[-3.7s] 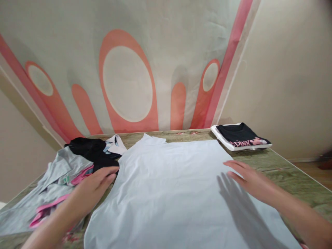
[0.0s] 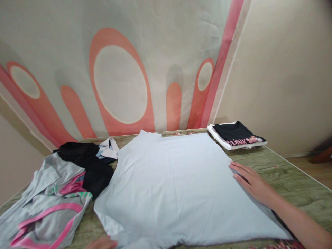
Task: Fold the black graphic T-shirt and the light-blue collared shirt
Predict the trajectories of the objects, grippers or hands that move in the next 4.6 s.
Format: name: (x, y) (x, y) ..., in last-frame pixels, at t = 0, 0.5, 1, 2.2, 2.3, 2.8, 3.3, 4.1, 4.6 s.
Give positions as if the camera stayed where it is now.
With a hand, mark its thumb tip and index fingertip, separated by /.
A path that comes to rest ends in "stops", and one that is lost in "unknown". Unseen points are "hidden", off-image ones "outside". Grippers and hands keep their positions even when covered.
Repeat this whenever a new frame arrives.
right hand: (236, 177)/(230, 167) (236, 177)/(230, 166) (236, 177)/(230, 166) (215, 164)/(209, 158) (222, 158)/(221, 157) (228, 158)/(230, 159) (226, 156)/(226, 153) stops

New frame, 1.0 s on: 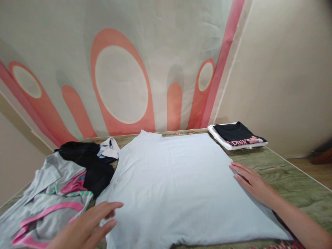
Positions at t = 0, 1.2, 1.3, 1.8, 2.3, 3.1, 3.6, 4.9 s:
right hand: (236, 177)/(230, 167) (215, 164)/(210, 158) (223, 158)/(221, 157) (229, 158)/(231, 160) (227, 157)/(227, 153) stops

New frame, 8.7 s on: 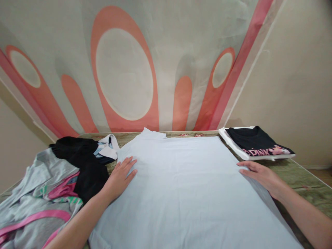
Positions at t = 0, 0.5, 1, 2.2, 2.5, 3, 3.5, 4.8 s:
left hand: (136, 171)/(137, 161) (136, 171)/(137, 161) (136, 171)/(137, 161) (136, 171)/(137, 161) (137, 173)/(132, 160) (143, 180)/(148, 165) (143, 180)/(147, 166) (136, 184)/(139, 170)
right hand: (240, 170)/(238, 165) (240, 170)/(238, 166) (241, 171)/(238, 166) (240, 170)/(238, 165) (240, 170)/(238, 165) (241, 171)/(238, 165) (245, 167)/(242, 162) (228, 181)/(225, 164)

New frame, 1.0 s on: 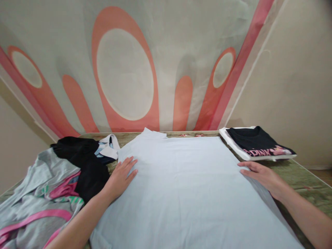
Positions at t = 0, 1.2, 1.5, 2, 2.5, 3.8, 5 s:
left hand: (136, 171)/(138, 161) (136, 171)/(137, 161) (137, 173)/(133, 160) (144, 180)/(148, 165) (144, 180)/(148, 165) (137, 183)/(140, 170) unknown
right hand: (241, 171)/(239, 166) (241, 171)/(239, 166) (241, 171)/(238, 166) (241, 171)/(239, 166) (245, 168)/(243, 162) (229, 181)/(225, 165) (229, 181)/(225, 165)

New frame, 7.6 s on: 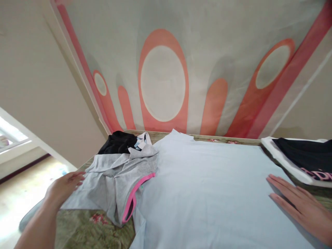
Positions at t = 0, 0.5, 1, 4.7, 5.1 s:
grey shirt with pink collar: (115, 181) (115, 182) (113, 181) (94, 177) (94, 177)
left hand: (89, 169)/(86, 174) (107, 182)/(106, 180) (142, 193)/(145, 188) unknown
right hand: (275, 202)/(270, 181) (275, 201)/(269, 181) (275, 202)/(270, 181) (274, 197)/(267, 180) (273, 195)/(267, 178)

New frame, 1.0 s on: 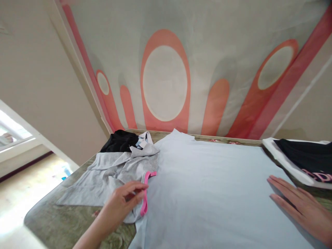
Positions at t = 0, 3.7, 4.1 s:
light-blue T-shirt: (211, 194) hidden (209, 187)
grey shirt with pink collar: (114, 178) (95, 175) (95, 175)
right hand: (274, 201)/(269, 181) (272, 196)/(266, 179) (271, 195)/(265, 178)

